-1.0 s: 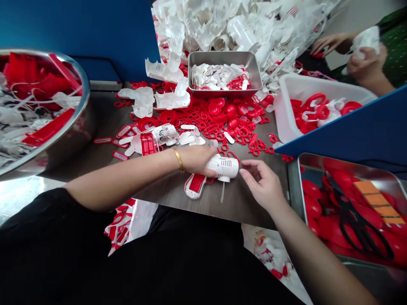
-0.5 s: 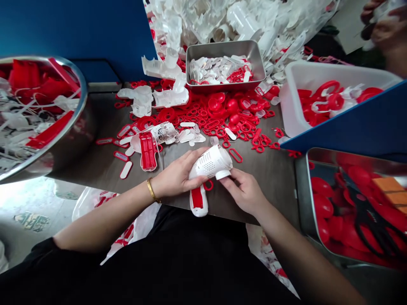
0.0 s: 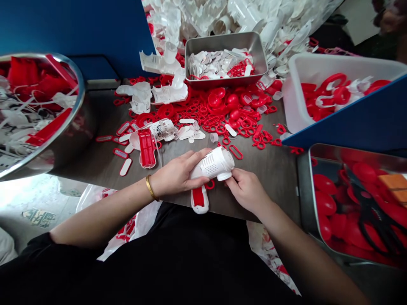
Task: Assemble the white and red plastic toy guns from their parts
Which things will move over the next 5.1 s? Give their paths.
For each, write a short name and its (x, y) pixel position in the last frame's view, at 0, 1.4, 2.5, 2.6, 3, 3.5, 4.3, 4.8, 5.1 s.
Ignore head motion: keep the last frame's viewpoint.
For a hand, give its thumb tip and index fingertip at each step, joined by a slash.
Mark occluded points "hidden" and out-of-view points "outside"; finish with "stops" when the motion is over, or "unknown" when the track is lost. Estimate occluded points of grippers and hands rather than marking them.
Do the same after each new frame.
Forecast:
white and red toy gun: (206, 174) (208, 169) (198, 170) (198, 170) (199, 167) (196, 173) (201, 174) (200, 172) (184, 174)
white vented gun cover: (213, 164) (219, 160) (198, 126) (198, 126) (198, 126) (198, 126) (198, 126) (197, 125) (208, 149)
left hand: (209, 180)/(213, 151) (217, 175)/(218, 150) (206, 181)/(209, 153) (205, 182)/(207, 155) (205, 181)/(208, 157) (205, 184)/(207, 162) (199, 183)/(207, 178) (197, 183)/(206, 176) (196, 168)/(199, 133)
right hand: (226, 175)/(225, 182) (236, 169)/(236, 158) (221, 168)/(216, 158) (221, 168)/(215, 159) (221, 165)/(213, 156) (216, 174)/(212, 167) (208, 171)/(209, 161) (207, 129)/(202, 115) (213, 158)/(214, 134)

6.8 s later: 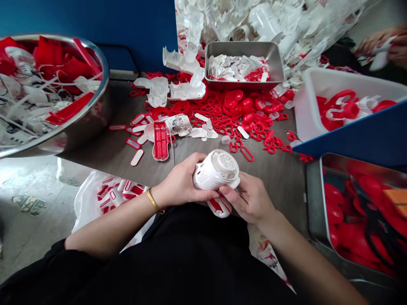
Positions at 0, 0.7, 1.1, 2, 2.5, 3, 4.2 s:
white and red toy gun: (215, 176) (214, 173) (222, 181) (220, 175) (235, 181) (229, 199) (252, 261)
left hand: (220, 195)/(211, 160) (224, 173)/(209, 145) (233, 208)/(239, 188) (233, 190)/(218, 150) (241, 211)/(227, 162) (233, 222)/(229, 180) outside/(268, 232)
right hand: (221, 185)/(225, 190) (236, 203)/(228, 196) (244, 209)/(241, 185) (244, 211)/(241, 195) (251, 208)/(249, 192) (264, 231)/(244, 190) (267, 292)/(270, 228)

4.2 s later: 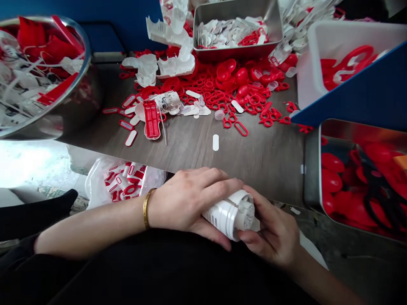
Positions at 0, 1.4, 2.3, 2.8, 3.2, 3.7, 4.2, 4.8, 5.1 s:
white and red toy gun: (229, 213) (201, 144) (224, 146) (187, 128) (176, 132) (162, 125) (194, 158) (206, 172) (210, 177)
red muzzle ring: hidden hidden hidden hidden hidden (216, 112) (236, 132) (226, 134) (226, 130)
left hand: (242, 253)/(247, 188) (198, 174)/(203, 146) (226, 124)/(221, 154) (180, 98)/(193, 106) (174, 106)/(197, 105) (158, 103)/(184, 93) (206, 160)/(208, 137) (221, 151)/(231, 124) (215, 137)/(227, 125)
right hand: (242, 239)/(247, 182) (226, 175)/(226, 143) (229, 121)/(217, 127) (205, 87)/(203, 85) (209, 79)/(206, 78) (218, 110)/(218, 102) (228, 144)/(231, 119) (227, 164)/(242, 123) (224, 148)/(234, 128)

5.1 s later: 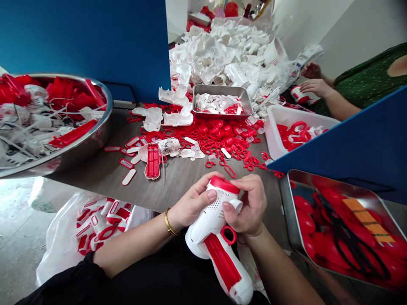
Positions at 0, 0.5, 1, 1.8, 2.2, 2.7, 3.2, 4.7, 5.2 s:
white and red toy gun: (213, 227) (203, 221) (189, 202) (146, 165) (139, 194) (121, 168) (136, 159) (200, 169) (200, 169)
red muzzle ring: (225, 185) (212, 189) (199, 185) (155, 141) (154, 162) (133, 146) (148, 139) (215, 166) (215, 166)
metal tray of small white parts: (221, 102) (221, 102) (221, 102) (221, 102) (221, 102) (221, 102) (221, 102) (240, 59) (243, 61)
left hand: (217, 191)/(223, 178) (214, 211)/(210, 176) (199, 202)/(194, 173) (136, 139)/(152, 149) (130, 163)/(141, 152) (116, 143)/(130, 149) (133, 133)/(147, 144) unknown
right hand: (224, 200)/(231, 185) (216, 201)/(210, 181) (218, 180)/(215, 179) (196, 170)/(195, 153) (189, 155)/(189, 145) (196, 142)/(190, 141) (213, 144)/(210, 141) (234, 77)/(234, 78) (237, 74)/(237, 77)

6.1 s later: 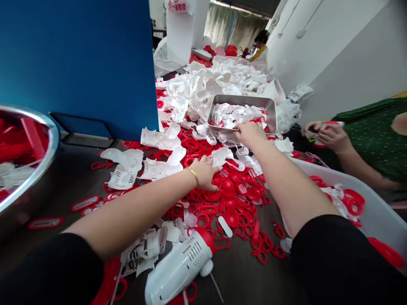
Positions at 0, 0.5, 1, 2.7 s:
metal tray of small white parts: (242, 116) (237, 122) (242, 111) (224, 82)
white shell half with handle slot: (223, 158) (216, 176) (200, 188) (161, 189)
left hand: (221, 193)/(219, 171) (206, 184)/(202, 185) (202, 181)/(195, 175) (189, 92)/(194, 94)
right hand: (235, 133)/(234, 131) (230, 139)/(229, 140) (236, 129)/(234, 130) unknown

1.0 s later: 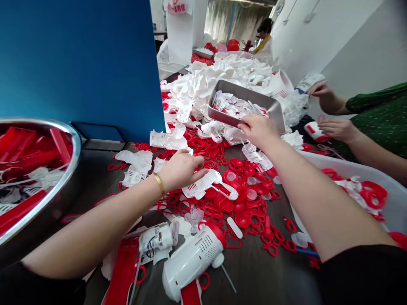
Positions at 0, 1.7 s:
metal tray of small white parts: (245, 107) (225, 80)
white shell half with handle slot: (207, 184) (170, 186)
left hand: (208, 177)/(202, 172) (191, 93)/(196, 94)

